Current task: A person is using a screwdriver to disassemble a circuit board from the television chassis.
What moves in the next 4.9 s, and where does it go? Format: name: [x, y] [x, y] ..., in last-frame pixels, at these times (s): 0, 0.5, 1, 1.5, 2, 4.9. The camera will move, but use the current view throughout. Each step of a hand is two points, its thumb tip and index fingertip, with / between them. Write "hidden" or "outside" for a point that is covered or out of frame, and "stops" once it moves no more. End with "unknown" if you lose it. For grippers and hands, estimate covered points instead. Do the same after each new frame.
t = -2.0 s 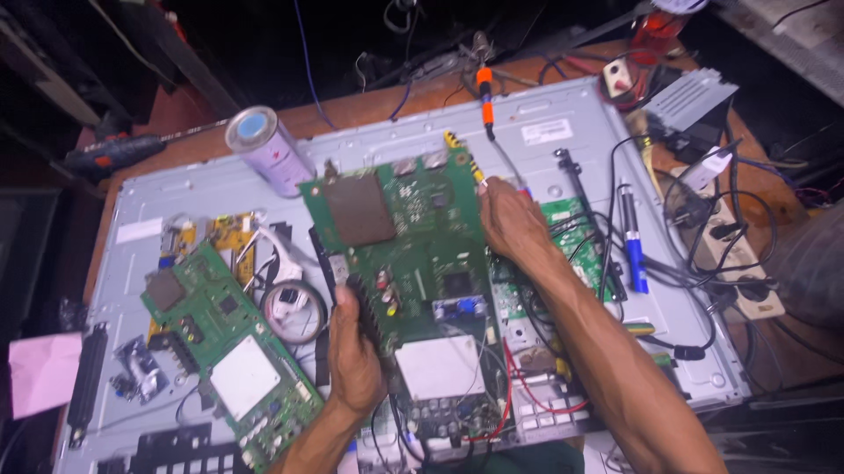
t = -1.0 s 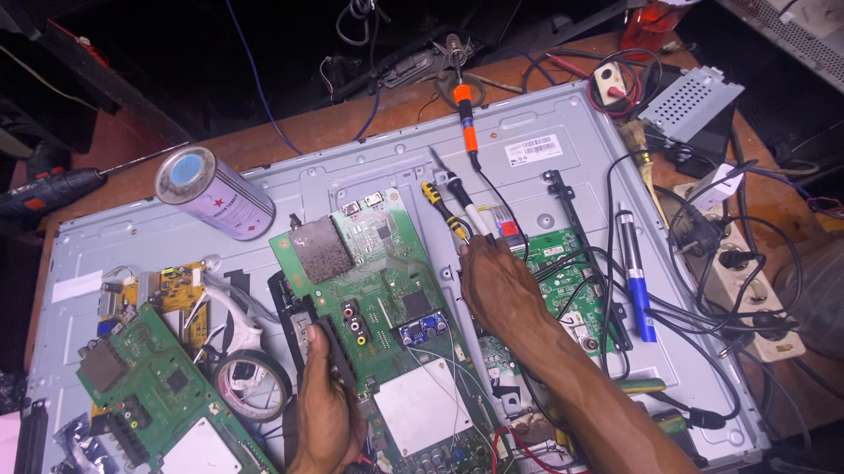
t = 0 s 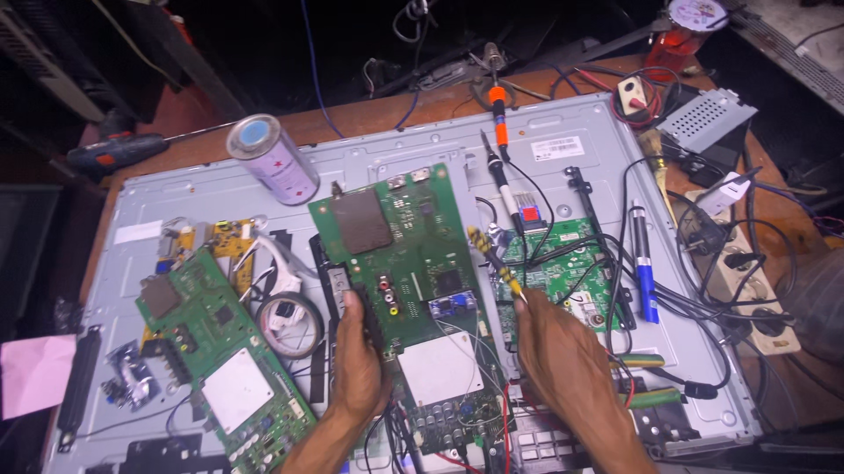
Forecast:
green circuit board with blue module: [415, 309] [426, 328] [455, 331] [495, 472] [493, 437] [238, 335]
yellow and black screwdriver: [505, 274] [519, 331] [521, 337] [524, 352] stops
left hand: [349, 300]/[397, 281] [370, 346]/[383, 372] [364, 428]/[413, 374] [425, 455]/[419, 409] [421, 408]/[419, 389] outside
right hand: [523, 312]/[524, 326] [528, 366]/[535, 334] [598, 465]/[665, 382] outside outside unknown

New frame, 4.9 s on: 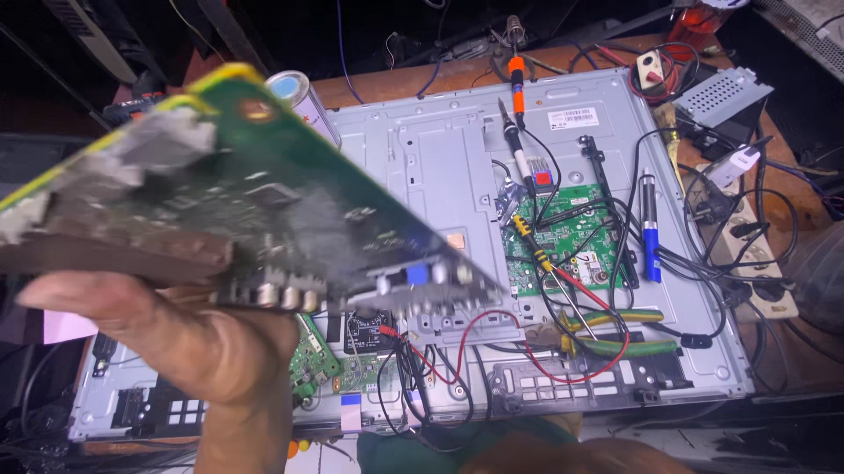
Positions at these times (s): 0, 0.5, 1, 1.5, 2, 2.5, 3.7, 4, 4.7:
green circuit board with blue module: [283, 224] [312, 245] [341, 242] [453, 258] [417, 256] [418, 298] [518, 330] [509, 323] [436, 320]
red multimeter test lead: [475, 323] [475, 323] [475, 323] [475, 323] [461, 276] [513, 365] [618, 373] [559, 407] [457, 372]
left hand: [50, 305]/[88, 139] [146, 253]/[139, 155] [178, 281]/[216, 203] [419, 298]/[395, 273] [333, 335]/[345, 260] [312, 385]/[331, 296] [401, 369]/[429, 325] [408, 362]/[429, 316] [328, 413]/[353, 318]

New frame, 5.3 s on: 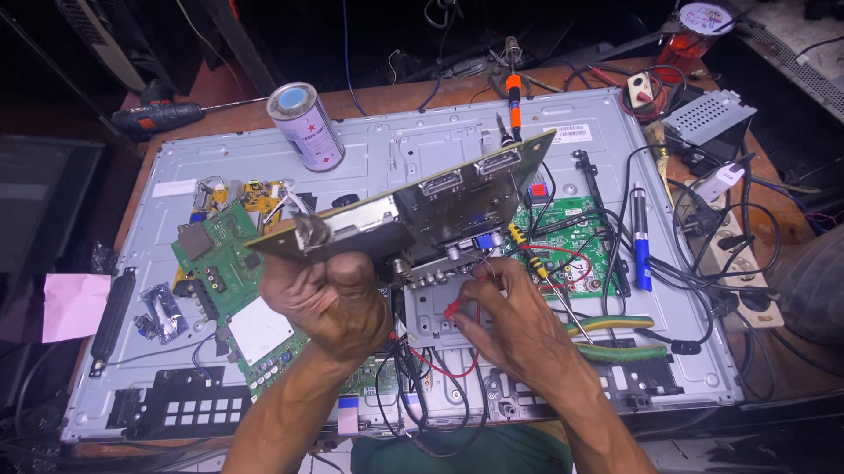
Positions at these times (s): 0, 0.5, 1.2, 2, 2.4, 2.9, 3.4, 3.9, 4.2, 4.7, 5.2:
green circuit board with blue module: [435, 217] [428, 191] [430, 209] [480, 267] [451, 378] [453, 391] [449, 384] [456, 398] [453, 403] [457, 395] [457, 383]
red multimeter test lead: [462, 305] [498, 290] [452, 437] [394, 337] stops
left hand: [351, 268]/[317, 227] [353, 221]/[323, 180] [374, 255]/[362, 221] [394, 225]/[433, 175] [459, 296]/[474, 303] [465, 359]/[456, 361] [463, 408]/[436, 391] [453, 431]/[441, 405] [445, 436]/[439, 409] [438, 425]/[430, 405] [446, 403]/[438, 389]
right hand: [459, 327]/[467, 300] [469, 337]/[472, 320] [455, 386]/[459, 403] [521, 356]/[513, 308] [551, 436]/[496, 353] [492, 365]/[486, 337] [468, 384]/[474, 365] [451, 411]/[458, 380] [448, 415]/[455, 378] [475, 384]/[460, 360] [493, 368]/[483, 343]

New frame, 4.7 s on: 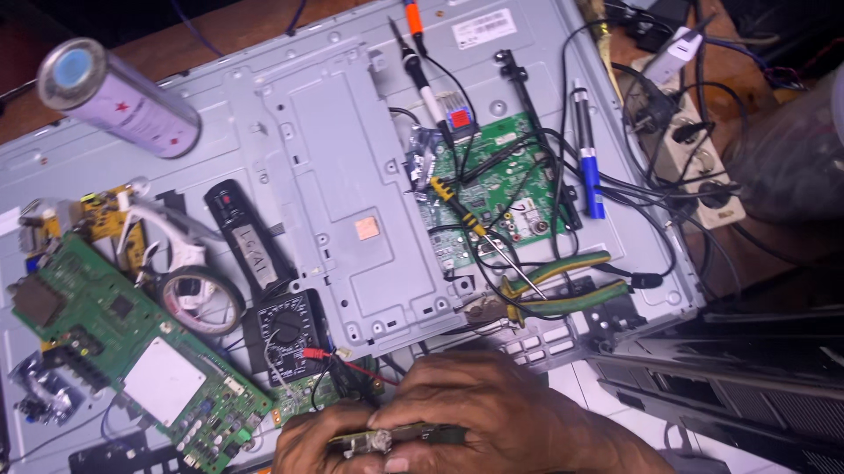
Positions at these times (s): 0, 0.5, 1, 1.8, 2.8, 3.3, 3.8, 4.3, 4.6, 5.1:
green circuit board with blue module: [393, 438] [389, 428] [387, 406] [379, 422] [366, 457] [362, 433] [377, 423] [371, 429] [386, 423] [376, 426]
left hand: [386, 459]/[377, 426] [385, 446]/[380, 414] [398, 417]/[388, 387] [396, 430]/[391, 396] [363, 463]/[352, 437] [332, 444]/[325, 423] [353, 414]/[340, 386] [381, 418]/[336, 396] [377, 428]/[343, 370] [359, 446]/[355, 401]
right hand: [395, 467]/[376, 426] [420, 421]/[405, 386] [404, 420]/[384, 389] [405, 411]/[379, 387] [383, 441]/[359, 410] [370, 446]/[352, 411] [399, 398]/[394, 375] [405, 395]/[401, 374] [412, 404]/[405, 383] [410, 419]/[404, 396]

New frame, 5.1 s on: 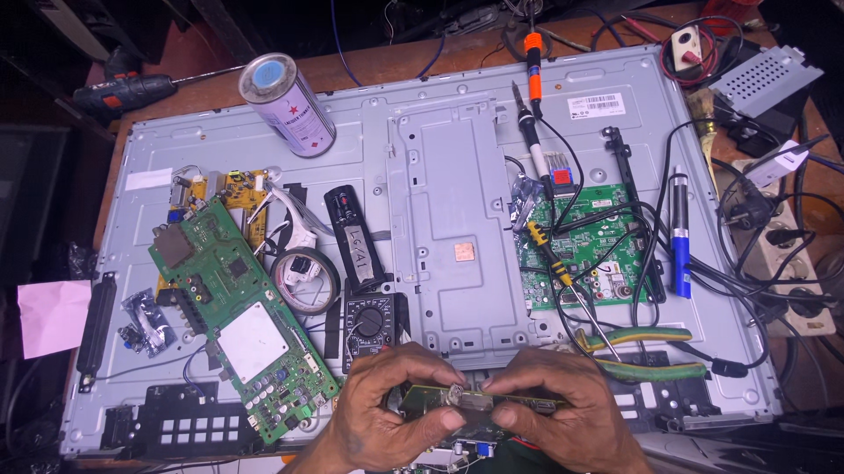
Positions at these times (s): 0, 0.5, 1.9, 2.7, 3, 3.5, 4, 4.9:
green circuit board with blue module: [468, 415] [472, 411] [461, 379] [484, 328] [502, 318] [504, 323] [488, 330] [508, 337]
left hand: [460, 423]/[454, 386] [457, 400]/[456, 377] [427, 320]/[443, 303] [413, 230]/[425, 224] [447, 247]/[448, 230] [459, 243]/[462, 229] [449, 246]/[454, 232] [481, 280]/[494, 250]
right hand: [497, 419]/[490, 398] [496, 417]/[485, 384] [519, 354]/[504, 317] [551, 319]/[534, 343] [567, 323]/[545, 332] [576, 333]/[568, 354] [558, 337]/[533, 324] [507, 355]/[597, 275]

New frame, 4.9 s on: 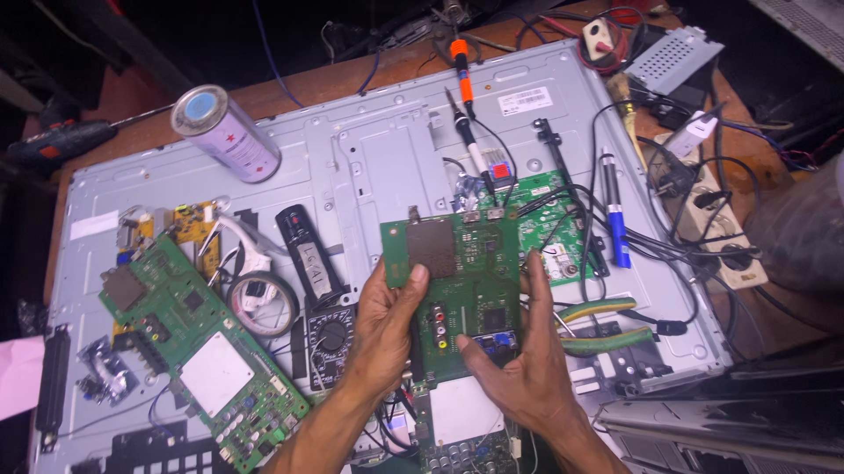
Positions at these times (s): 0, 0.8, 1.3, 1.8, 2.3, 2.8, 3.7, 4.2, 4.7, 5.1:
green circuit board with blue module: [459, 329] [433, 360] [427, 388] [458, 387] [484, 393] [499, 405] [501, 414] [510, 419] [496, 420] [486, 418]
yellow and black screwdriver: [525, 261] [525, 261] [525, 261] [514, 261] [596, 215] [551, 188] [499, 205] [501, 227] [544, 242] [565, 254]
left hand: [424, 277]/[436, 248] [396, 323]/[416, 290] [387, 374]/[398, 342] [411, 374]/[427, 346] [432, 360]/[469, 351] [453, 371]/[493, 348] [459, 390]/[498, 362] [473, 409]/[479, 364] [465, 403]/[471, 369] [450, 398]/[458, 365]
right hand: [462, 347]/[537, 260] [458, 334]/[490, 259] [457, 379]/[479, 281] [517, 287]/[525, 265] [587, 259]/[585, 232] [530, 239]/[532, 205] [485, 266]/[475, 223] [481, 298]/[473, 275] [503, 303]/[507, 288] [512, 308]/[516, 293]

